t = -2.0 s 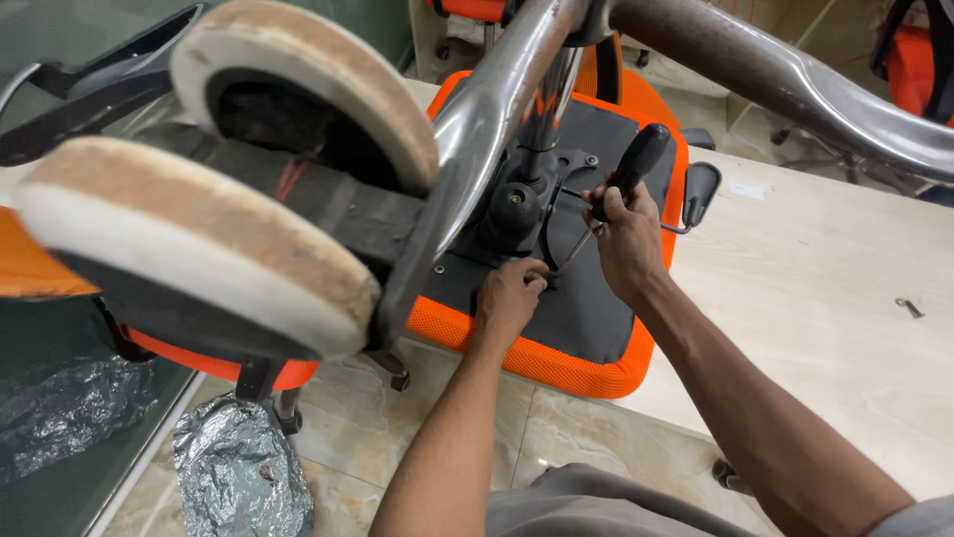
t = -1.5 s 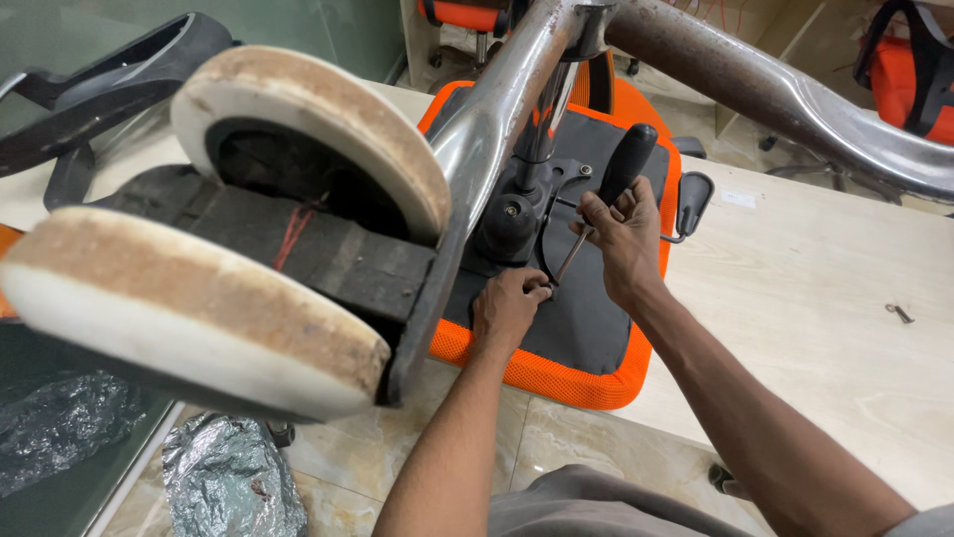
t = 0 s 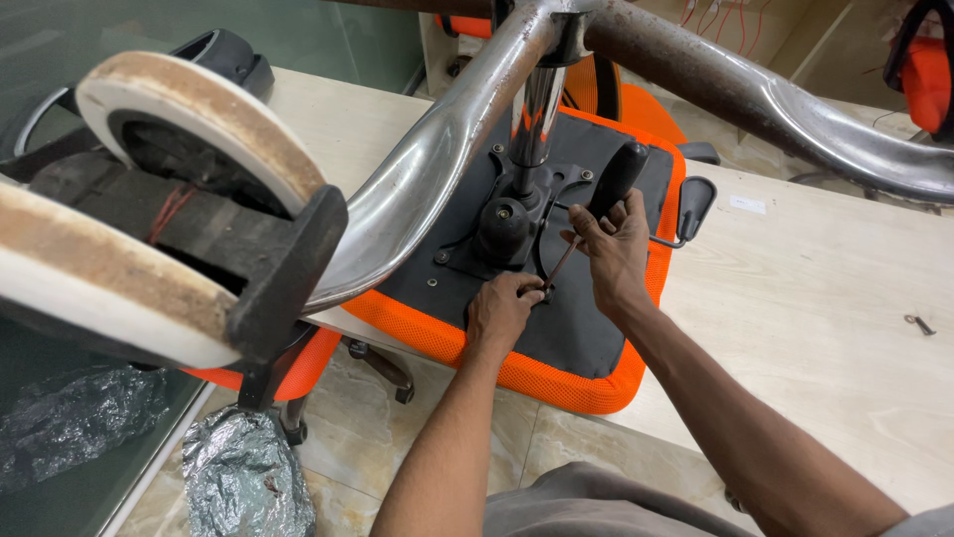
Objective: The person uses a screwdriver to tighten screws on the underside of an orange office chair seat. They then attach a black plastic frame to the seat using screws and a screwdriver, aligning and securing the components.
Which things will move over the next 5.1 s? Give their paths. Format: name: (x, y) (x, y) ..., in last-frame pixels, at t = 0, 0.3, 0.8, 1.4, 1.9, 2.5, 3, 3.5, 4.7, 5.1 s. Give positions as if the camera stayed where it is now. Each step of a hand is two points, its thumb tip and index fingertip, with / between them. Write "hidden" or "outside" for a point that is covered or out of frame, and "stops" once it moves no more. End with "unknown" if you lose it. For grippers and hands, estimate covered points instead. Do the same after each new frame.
black-handled screwdriver: (599, 206) (592, 207) (548, 202) (550, 196) (564, 198) (558, 208) (540, 208) (539, 208) (551, 201) (571, 204)
left hand: (542, 294)/(539, 285) (542, 294)/(539, 284) (553, 275)/(551, 278) (551, 275)/(551, 276) (551, 275)/(553, 274) (550, 280)/(552, 278) stops
right hand: (572, 209)/(596, 203) (561, 212)/(588, 203) (543, 222)/(534, 209) (546, 214)/(535, 187) (540, 212)/(543, 180) (542, 226)/(542, 192) (526, 232)/(525, 204) (529, 236)/(528, 204) (540, 224)/(533, 202) (536, 212)/(556, 201)

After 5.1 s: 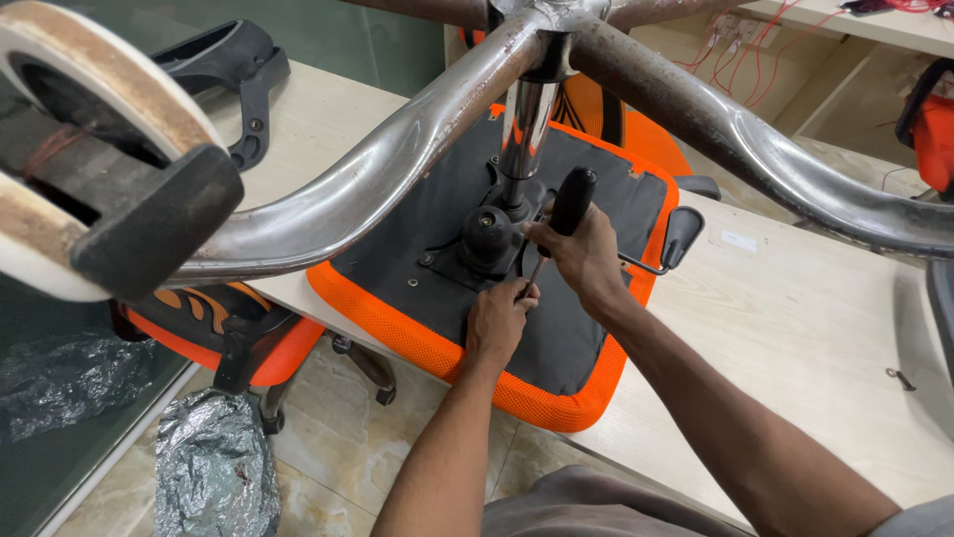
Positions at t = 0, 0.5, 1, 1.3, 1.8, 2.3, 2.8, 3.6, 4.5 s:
black-handled screwdriver: (560, 224) (546, 216) (531, 218) (542, 219) (543, 220) (539, 222) (541, 233) (554, 237) (547, 249)
right hand: (525, 228)/(548, 219) (523, 229)/(534, 197) (528, 203)/(527, 157) (515, 199)/(556, 162) (525, 197)/(557, 165) (523, 195)/(533, 162) (540, 205)/(531, 164) (552, 193)/(555, 162) (535, 219)/(530, 191)

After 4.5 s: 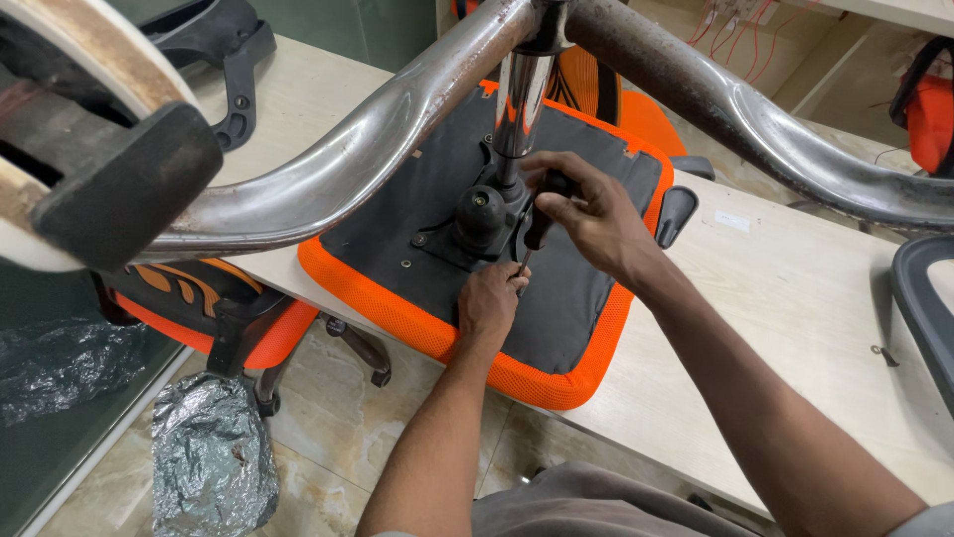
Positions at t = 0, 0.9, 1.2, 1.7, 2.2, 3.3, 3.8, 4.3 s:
right hand: (527, 193)/(523, 165) (542, 190)/(529, 158) (539, 188)/(575, 159) (538, 204)/(552, 167) (539, 199)/(537, 162) (523, 201)/(508, 171) (521, 204)/(506, 167) (531, 195)/(524, 152)

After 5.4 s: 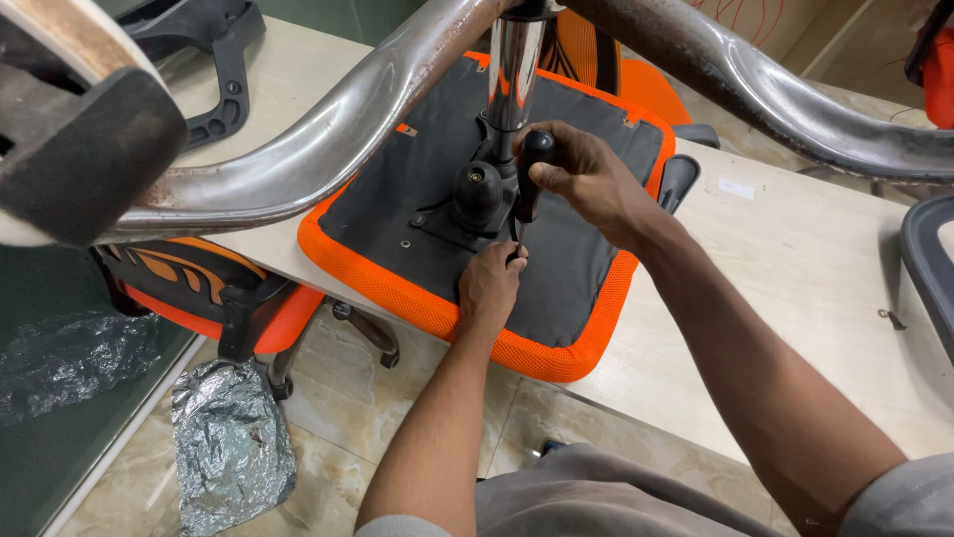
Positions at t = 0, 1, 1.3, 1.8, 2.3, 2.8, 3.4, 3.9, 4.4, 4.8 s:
black-handled screwdriver: (528, 192) (512, 199) (528, 193) (521, 191) (525, 191) (527, 189) (528, 187) (532, 188) (547, 185) (549, 180)
right hand: (528, 178)/(518, 149) (508, 196)/(494, 160) (520, 176)/(524, 143) (517, 178)/(510, 146) (522, 172)/(511, 139) (517, 172)/(513, 145) (516, 172)/(520, 151) (524, 174)/(532, 144) (544, 173)/(545, 145) (544, 157)/(550, 141)

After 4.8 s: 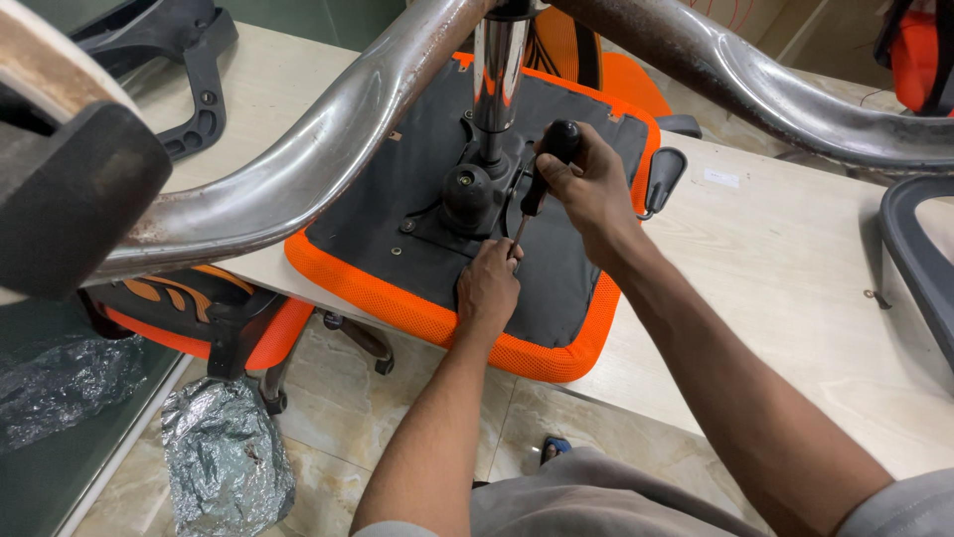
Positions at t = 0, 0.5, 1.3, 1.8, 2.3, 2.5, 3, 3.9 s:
black-handled screwdriver: (543, 179) (552, 174) (672, 279) (647, 280) stops
left hand: (514, 257)/(515, 255) (514, 264)/(516, 253) (517, 264)/(515, 255) (509, 261)/(509, 259) (362, 239)/(317, 225) (353, 226)/(297, 234) (347, 234)/(295, 244) (377, 310)/(320, 342)
right hand: (537, 155)/(542, 138) (561, 152)/(566, 127) (690, 238)/(686, 247) (643, 252)/(667, 228) (587, 322)/(595, 326) (573, 320)/(585, 324) (583, 302)/(595, 298) (624, 350)/(665, 316)

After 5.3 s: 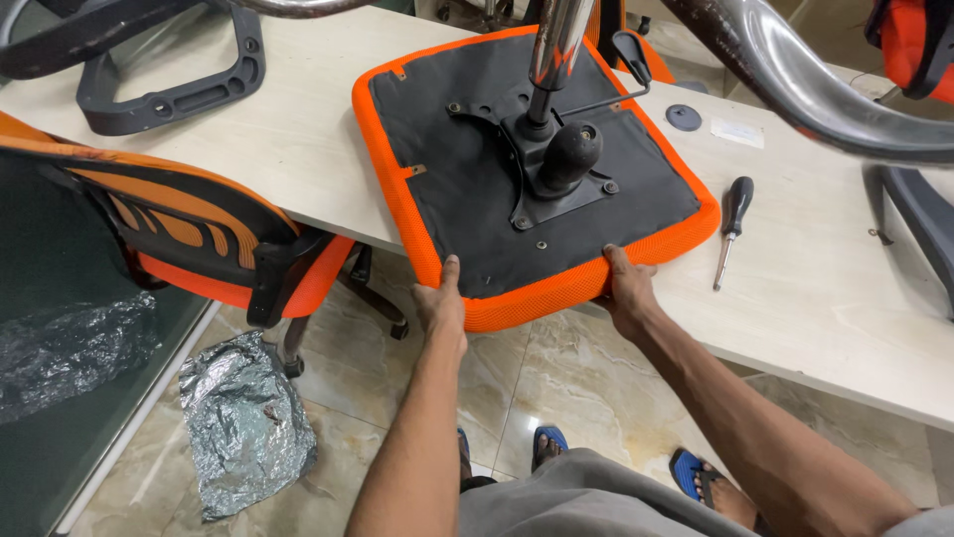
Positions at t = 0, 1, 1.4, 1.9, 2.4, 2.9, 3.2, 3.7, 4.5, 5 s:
orange office chair seat with chrome wheeled base: (534, 167) (520, 180) (507, 181) (493, 185) (496, 184) (484, 171) (493, 182) stops
left hand: (453, 257)/(428, 284) (436, 234)/(422, 240) (441, 237)/(405, 245) (484, 276)/(434, 306) (346, 222)/(323, 248) (351, 211)/(326, 221) (362, 238)/(339, 253) (364, 240)/(342, 258) (366, 224)/(356, 225) (354, 226)/(342, 233)
right hand: (608, 247)/(614, 261) (555, 309)/(605, 301) (563, 301)/(597, 295) (622, 268)/(643, 262) (626, 288)/(653, 308) (622, 286)/(661, 311) (639, 276)/(677, 297) (646, 277)/(669, 293) (639, 307)/(660, 326) (638, 300)/(651, 321)

